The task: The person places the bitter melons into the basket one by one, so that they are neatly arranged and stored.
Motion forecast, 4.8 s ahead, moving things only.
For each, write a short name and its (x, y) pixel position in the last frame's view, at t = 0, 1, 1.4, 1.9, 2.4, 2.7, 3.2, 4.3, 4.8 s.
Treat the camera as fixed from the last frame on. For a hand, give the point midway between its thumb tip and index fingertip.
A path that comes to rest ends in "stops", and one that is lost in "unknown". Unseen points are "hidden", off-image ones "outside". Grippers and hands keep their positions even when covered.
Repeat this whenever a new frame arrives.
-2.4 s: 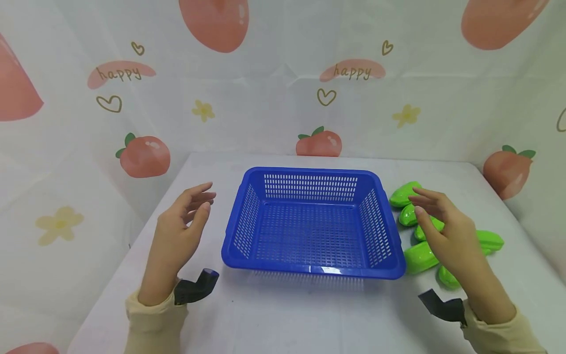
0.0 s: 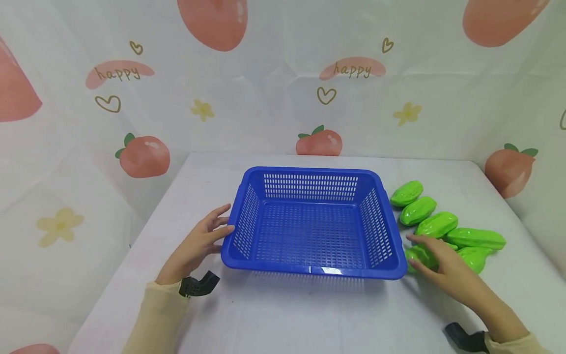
green bitter melon: (424, 257) (426, 257) (426, 257) (426, 257) (424, 251) (428, 241) (436, 220) (372, 179) (336, 187)
right hand: (407, 251) (413, 258) (413, 260) (417, 261) (418, 252) (426, 242) (434, 217) (374, 162) (334, 164)

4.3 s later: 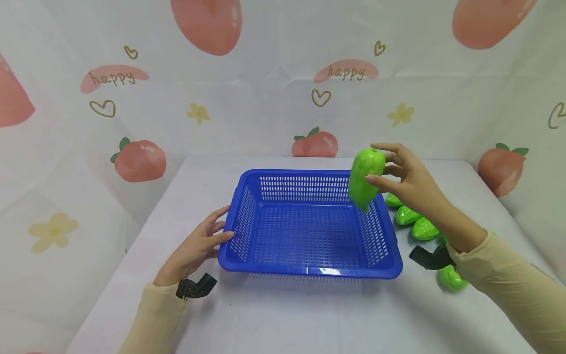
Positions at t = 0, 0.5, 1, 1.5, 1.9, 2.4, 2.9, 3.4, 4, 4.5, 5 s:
green bitter melon: (366, 179) (331, 188) (311, 194) (300, 203) (287, 217) (272, 222) (265, 220) (261, 218) stops
right hand: (368, 163) (329, 166) (312, 174) (300, 187) (285, 201) (269, 209) (263, 207) stops

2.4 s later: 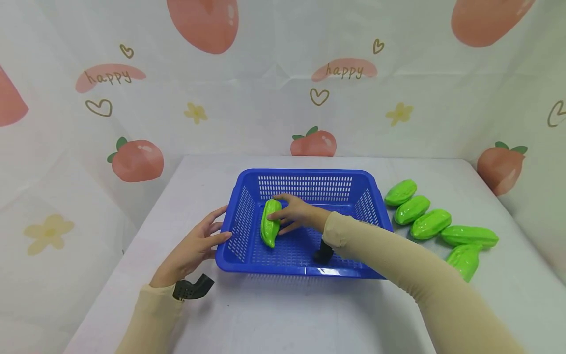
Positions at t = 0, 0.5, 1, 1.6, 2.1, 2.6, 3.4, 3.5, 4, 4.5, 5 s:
green bitter melon: (270, 222) (263, 220) (260, 217) stops
right hand: (267, 208) (261, 207) (261, 204) (261, 203) (261, 203) (262, 203) (286, 190) (293, 186) (344, 166) (420, 168) (473, 183)

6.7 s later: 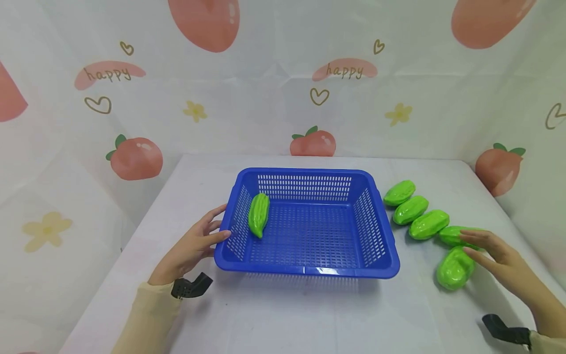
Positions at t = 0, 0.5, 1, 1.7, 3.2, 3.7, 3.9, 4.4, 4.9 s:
green bitter melon: (455, 268) (452, 264) (444, 265) (436, 270) (399, 175) (348, 178) (327, 186) (303, 198) (295, 202)
right hand: (464, 244) (461, 249) (450, 257) (435, 259) (409, 161) (351, 159) (328, 168) (300, 181) (293, 188)

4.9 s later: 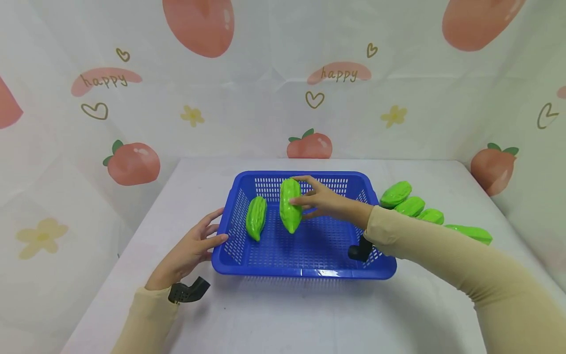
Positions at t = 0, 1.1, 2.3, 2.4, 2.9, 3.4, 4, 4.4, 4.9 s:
green bitter melon: (290, 205) (277, 215) stops
right hand: (289, 190) (276, 203) stops

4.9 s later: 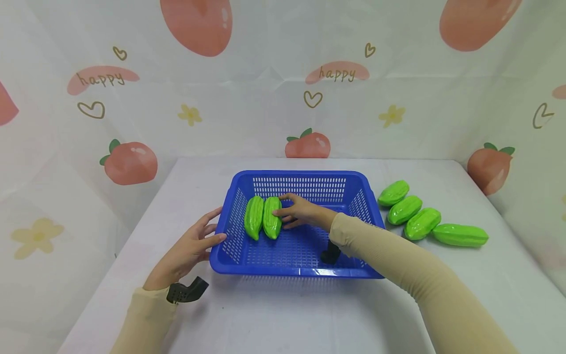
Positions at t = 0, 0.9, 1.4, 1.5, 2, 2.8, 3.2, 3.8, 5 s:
right hand: (273, 207) (278, 205) (282, 206) (284, 208) (299, 201) (407, 155) (462, 167) (485, 205) (462, 233)

